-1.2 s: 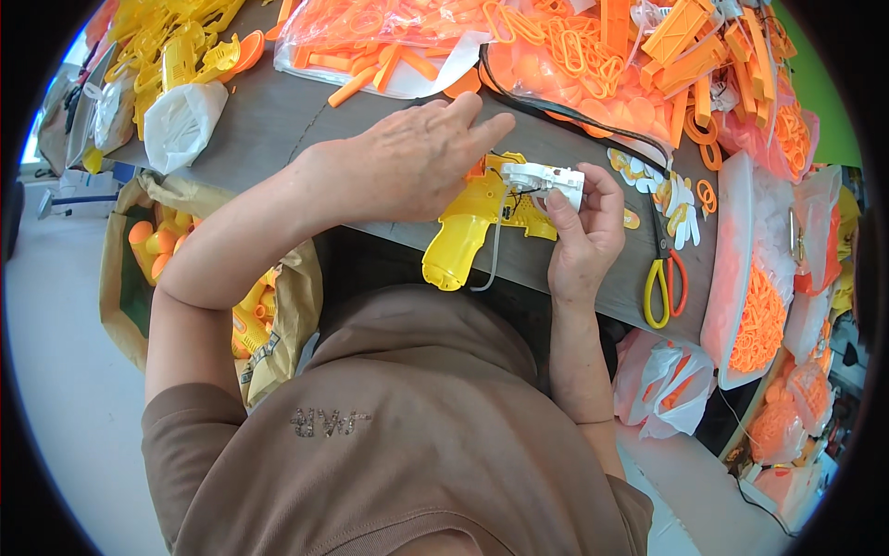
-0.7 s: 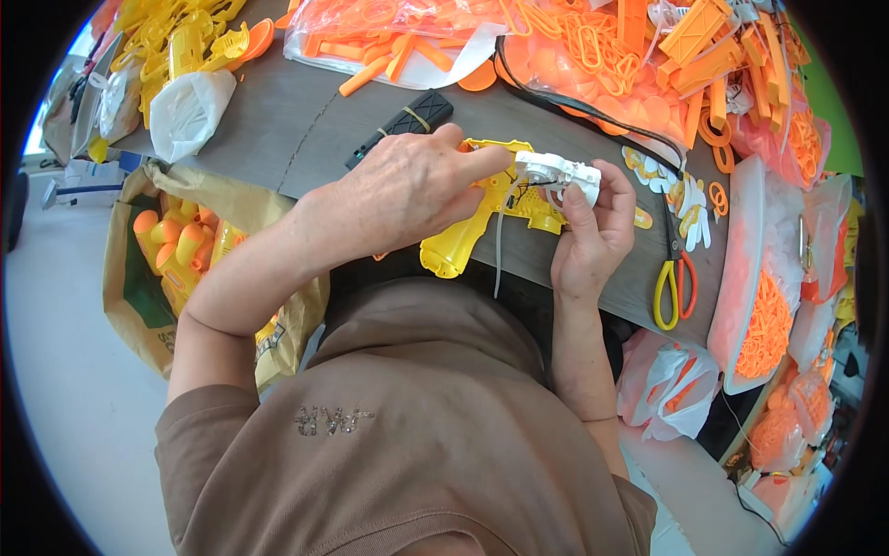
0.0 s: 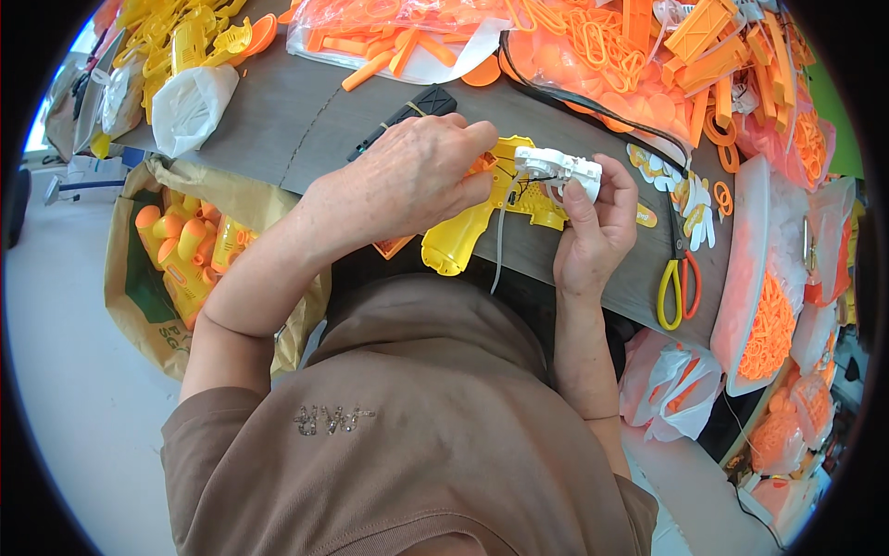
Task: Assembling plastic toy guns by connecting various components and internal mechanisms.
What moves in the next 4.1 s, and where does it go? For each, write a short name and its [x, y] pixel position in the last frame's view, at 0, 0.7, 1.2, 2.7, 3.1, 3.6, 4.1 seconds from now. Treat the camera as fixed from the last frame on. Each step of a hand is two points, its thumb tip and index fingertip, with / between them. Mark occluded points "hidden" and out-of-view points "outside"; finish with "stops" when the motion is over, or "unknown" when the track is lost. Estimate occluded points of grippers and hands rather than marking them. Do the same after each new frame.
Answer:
yellow toy gun shell with orange insert: [482, 190] [495, 176] [494, 177] [525, 166] [496, 121] [515, 200] [506, 198]
white motor mechanism with clear tube: [558, 171] [565, 173] [562, 174] [563, 140] [561, 138] [567, 189] [544, 171]
left hand: [481, 175]/[463, 155] [490, 161]/[499, 135] [494, 155]/[506, 128] [524, 147]/[524, 136] [526, 176]/[534, 165] [544, 168]/[572, 153] [509, 164]/[542, 127]
right hand: [573, 183]/[596, 155] [584, 185]/[599, 161] [576, 187]/[599, 162] [562, 142]/[555, 119] [563, 140]/[557, 122] [552, 155]/[545, 130] [521, 239]/[554, 162]

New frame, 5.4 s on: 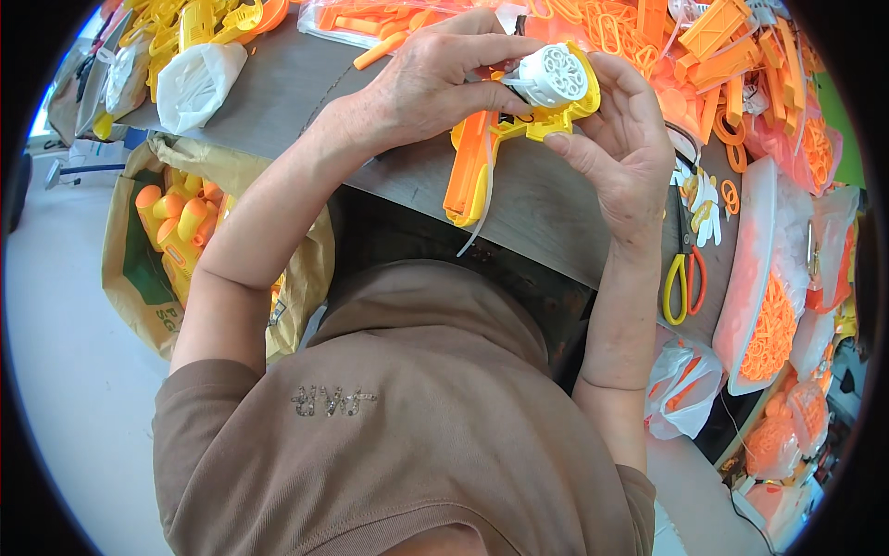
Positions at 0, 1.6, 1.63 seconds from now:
yellow toy gun shell with orange insert: [486, 132] [524, 126] [527, 126]
white motor mechanism with clear tube: [547, 76] [583, 124] [583, 124]
left hand: [518, 110]/[553, 46] [508, 155]/[529, 115] [509, 153]/[529, 113]
right hand: [548, 136]/[590, 55] [481, 283]/[476, 280] [488, 285]/[483, 283]

